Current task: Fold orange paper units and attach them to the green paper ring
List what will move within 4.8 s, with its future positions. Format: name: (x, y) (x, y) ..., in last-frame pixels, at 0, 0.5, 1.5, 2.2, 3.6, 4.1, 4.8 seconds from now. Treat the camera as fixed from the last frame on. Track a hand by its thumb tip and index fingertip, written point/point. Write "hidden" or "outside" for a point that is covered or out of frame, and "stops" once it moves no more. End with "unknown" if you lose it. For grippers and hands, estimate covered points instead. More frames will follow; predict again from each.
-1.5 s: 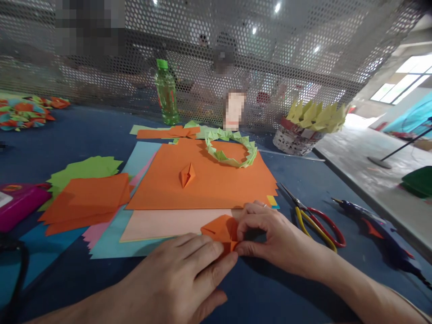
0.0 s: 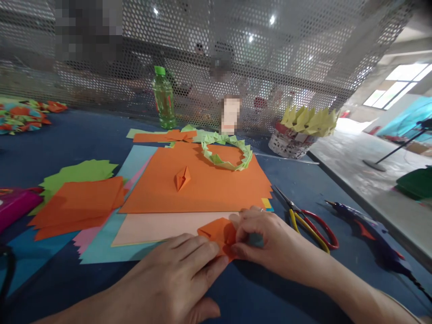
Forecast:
partly folded orange paper unit: (221, 235) (221, 234) (221, 234) (223, 239) (227, 241) (216, 241) (225, 230)
left hand: (225, 305)/(231, 264) (225, 307)/(232, 263) (226, 306)/(232, 265) (225, 307)/(224, 273) (205, 277)/(224, 249) (195, 256)/(201, 261) (204, 258)/(222, 240)
right hand: (232, 247)/(246, 252) (234, 250)/(247, 251) (235, 249)/(244, 247) (246, 249)/(242, 239) (252, 228)/(229, 231) (254, 231)/(233, 219) (237, 238)/(232, 246)

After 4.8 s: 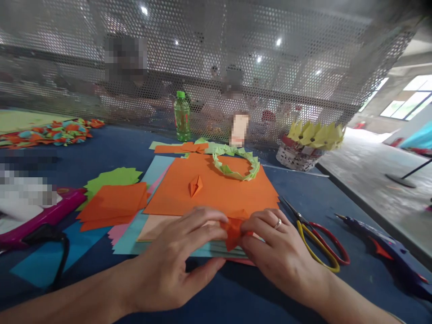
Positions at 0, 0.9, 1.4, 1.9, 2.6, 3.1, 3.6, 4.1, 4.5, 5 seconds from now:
left hand: (215, 256)/(231, 240) (225, 282)/(234, 262) (225, 282)/(232, 262) (225, 281)/(232, 259) (230, 289)/(236, 259) (231, 289)/(235, 257) (229, 281)/(235, 263) (223, 282)/(235, 261) (207, 236)/(234, 224) (213, 241)/(232, 223)
right hand: (245, 241)/(240, 249) (238, 249)/(242, 250) (235, 240)/(244, 243) (235, 240)/(243, 242) (238, 239)/(244, 224) (238, 236)/(247, 220) (250, 228)/(250, 221) (253, 221)/(252, 220) (236, 250)/(238, 250) (240, 252)/(242, 256)

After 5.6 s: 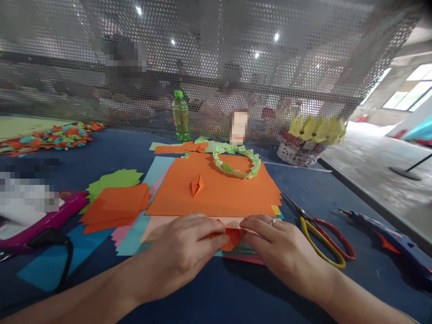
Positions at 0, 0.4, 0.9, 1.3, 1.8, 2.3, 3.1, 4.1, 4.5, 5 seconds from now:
partly folded orange paper unit: (232, 238) (229, 239) (226, 234) (230, 235) (230, 234) (228, 233) (229, 235) (224, 232) stops
left hand: (216, 242)/(231, 243) (216, 246)/(230, 247) (223, 251)/(232, 256) (224, 246)/(234, 252) (224, 236)/(226, 245) (222, 236)/(223, 243) (222, 238)/(234, 242) (228, 250)/(233, 245) (231, 249)/(235, 243) (229, 247)/(230, 247)
right hand: (252, 240)/(244, 246) (242, 244)/(235, 243) (240, 246)/(240, 251) (242, 244)/(245, 252) (239, 242)/(237, 234) (244, 241)/(235, 248) (242, 237)/(236, 238) (241, 238)/(234, 240) (241, 234)/(236, 241) (235, 240)/(234, 244)

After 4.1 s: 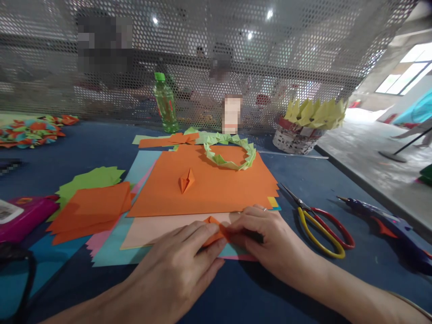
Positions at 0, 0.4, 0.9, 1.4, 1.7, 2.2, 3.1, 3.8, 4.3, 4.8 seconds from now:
partly folded orange paper unit: (217, 231) (218, 231) (217, 230) (219, 227) (219, 227) (218, 226) (218, 234) (219, 236) (211, 234) (212, 244)
left hand: (221, 253)/(227, 244) (223, 252)/(229, 242) (222, 249)/(223, 247) (228, 259)/(229, 243) (230, 263)/(230, 243) (230, 265)/(230, 247) (218, 255)/(220, 254) (222, 266)/(221, 238) (195, 218)/(205, 212) (188, 233)/(220, 231)
right hand: (236, 235)/(228, 238) (236, 232)/(230, 240) (229, 238)/(228, 243) (231, 238)/(226, 230) (238, 234)/(230, 226) (227, 234)/(227, 225) (238, 233)/(229, 227) (240, 234)/(230, 227) (239, 234)/(227, 229) (243, 228)/(223, 233)

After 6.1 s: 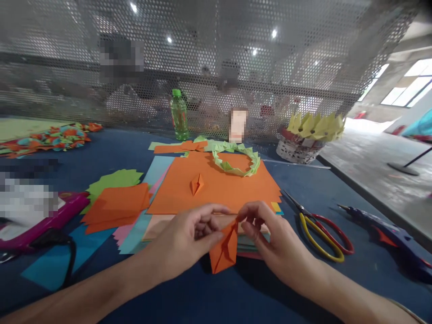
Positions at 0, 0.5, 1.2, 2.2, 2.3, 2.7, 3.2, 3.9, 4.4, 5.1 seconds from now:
partly folded orange paper unit: (225, 247) (230, 227) (235, 235) (229, 236) (229, 237) (232, 239) (230, 233) stops
left hand: (224, 233)/(227, 217) (224, 228)/(218, 225) (218, 243)/(232, 246) (223, 248)/(231, 243) (225, 247)/(232, 242) (223, 247)/(233, 239) (223, 245)/(231, 246) (222, 243)/(231, 246) (221, 241)/(229, 247) (216, 235)/(231, 239)
right hand: (246, 225)/(243, 223) (241, 225)/(243, 212) (252, 235)/(236, 230) (237, 244)/(237, 247) (236, 242)/(237, 246) (236, 245)/(236, 244) (238, 244)/(238, 249) (237, 244)/(242, 249) (250, 244)/(240, 243) (244, 243)/(232, 239)

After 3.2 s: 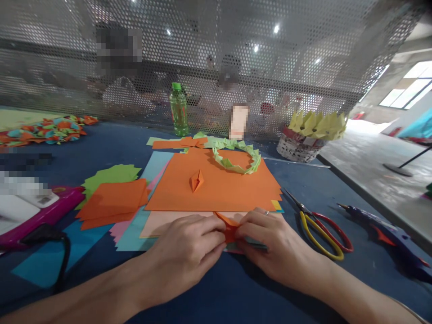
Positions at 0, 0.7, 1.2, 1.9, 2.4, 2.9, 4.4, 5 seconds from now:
left hand: (223, 242)/(231, 243) (223, 240)/(231, 244) (221, 239)/(229, 245) (216, 232)/(231, 236) (217, 245)/(231, 251) (210, 265)/(234, 263) (211, 270)/(234, 257) (213, 272)/(238, 262)
right hand: (239, 242)/(238, 247) (237, 241)/(242, 247) (250, 241)/(240, 240) (244, 240)/(232, 236) (236, 249)/(237, 256) (239, 253)/(242, 256) (234, 240)/(239, 244) (238, 240)/(240, 229)

